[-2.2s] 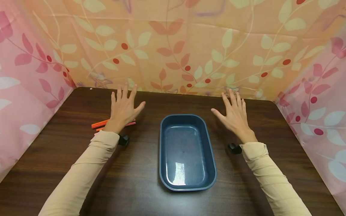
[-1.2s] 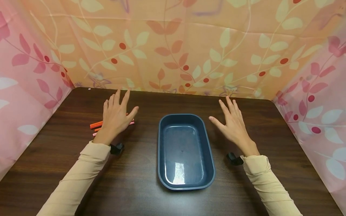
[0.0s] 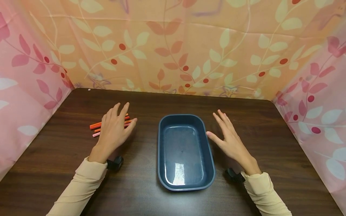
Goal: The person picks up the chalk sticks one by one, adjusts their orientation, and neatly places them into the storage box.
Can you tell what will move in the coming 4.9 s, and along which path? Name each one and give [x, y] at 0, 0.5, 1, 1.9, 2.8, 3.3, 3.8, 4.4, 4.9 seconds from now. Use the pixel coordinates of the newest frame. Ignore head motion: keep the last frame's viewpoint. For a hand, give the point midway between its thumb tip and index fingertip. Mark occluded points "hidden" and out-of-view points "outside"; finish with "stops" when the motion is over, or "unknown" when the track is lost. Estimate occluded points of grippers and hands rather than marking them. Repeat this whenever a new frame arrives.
pink chalk stick: [125, 125] [125, 125] [125, 125] [125, 125] [125, 126] [125, 126] [127, 126] [130, 124] [133, 124]
left hand: [131, 111] [128, 113] [127, 116] [127, 124] [124, 126] [124, 128] [125, 126] [128, 126] [131, 126]

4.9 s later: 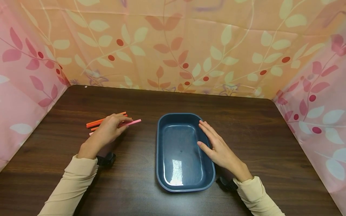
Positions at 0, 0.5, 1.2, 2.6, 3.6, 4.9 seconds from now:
pink chalk stick: [131, 123] [137, 122] [151, 119] [177, 124] [181, 127] [179, 126]
left hand: [129, 125] [134, 124] [148, 120] [175, 126] [180, 127] [178, 127]

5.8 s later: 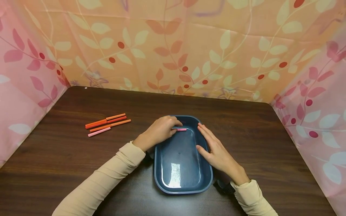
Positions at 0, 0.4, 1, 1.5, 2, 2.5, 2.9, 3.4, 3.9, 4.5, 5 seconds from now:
left hand: [179, 129] [176, 126] [165, 123] [151, 122] [141, 122] [127, 124] [118, 126] [109, 131] [103, 132] [101, 133] [100, 135]

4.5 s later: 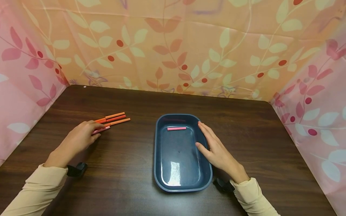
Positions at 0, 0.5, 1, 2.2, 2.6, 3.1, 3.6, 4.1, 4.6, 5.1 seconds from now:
pink chalk stick: [99, 131] [100, 133] [104, 132] [131, 121] [140, 119] [151, 119] [164, 122] [172, 125] [176, 127] [178, 128]
left hand: [100, 132] [99, 134] [103, 133] [128, 123] [138, 120] [150, 121] [165, 123] [172, 127] [176, 128] [178, 129]

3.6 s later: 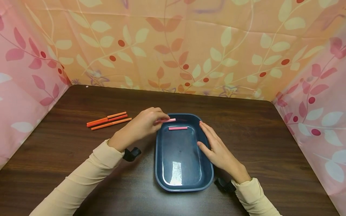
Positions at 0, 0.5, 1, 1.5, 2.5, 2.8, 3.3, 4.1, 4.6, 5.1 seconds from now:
pink chalk stick: [165, 121] [173, 124] [177, 127] [179, 128] [178, 130] stops
left hand: [166, 123] [173, 126] [178, 128] [179, 128] [179, 129] [179, 130] [180, 129] [180, 129] [182, 126] [173, 122]

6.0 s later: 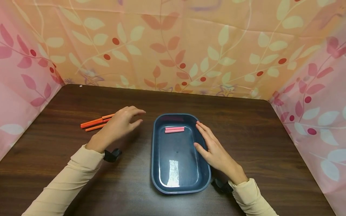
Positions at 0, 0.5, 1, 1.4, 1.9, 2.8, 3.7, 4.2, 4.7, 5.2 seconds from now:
light orange chalk stick: [118, 122] [118, 122] [118, 122] [118, 122] [118, 122] [123, 120] [133, 116] [143, 115] [160, 121] [169, 125]
left hand: [142, 117] [131, 118] [122, 120] [120, 121] [119, 122] [122, 120] [131, 117] [142, 117] [160, 122] [168, 126]

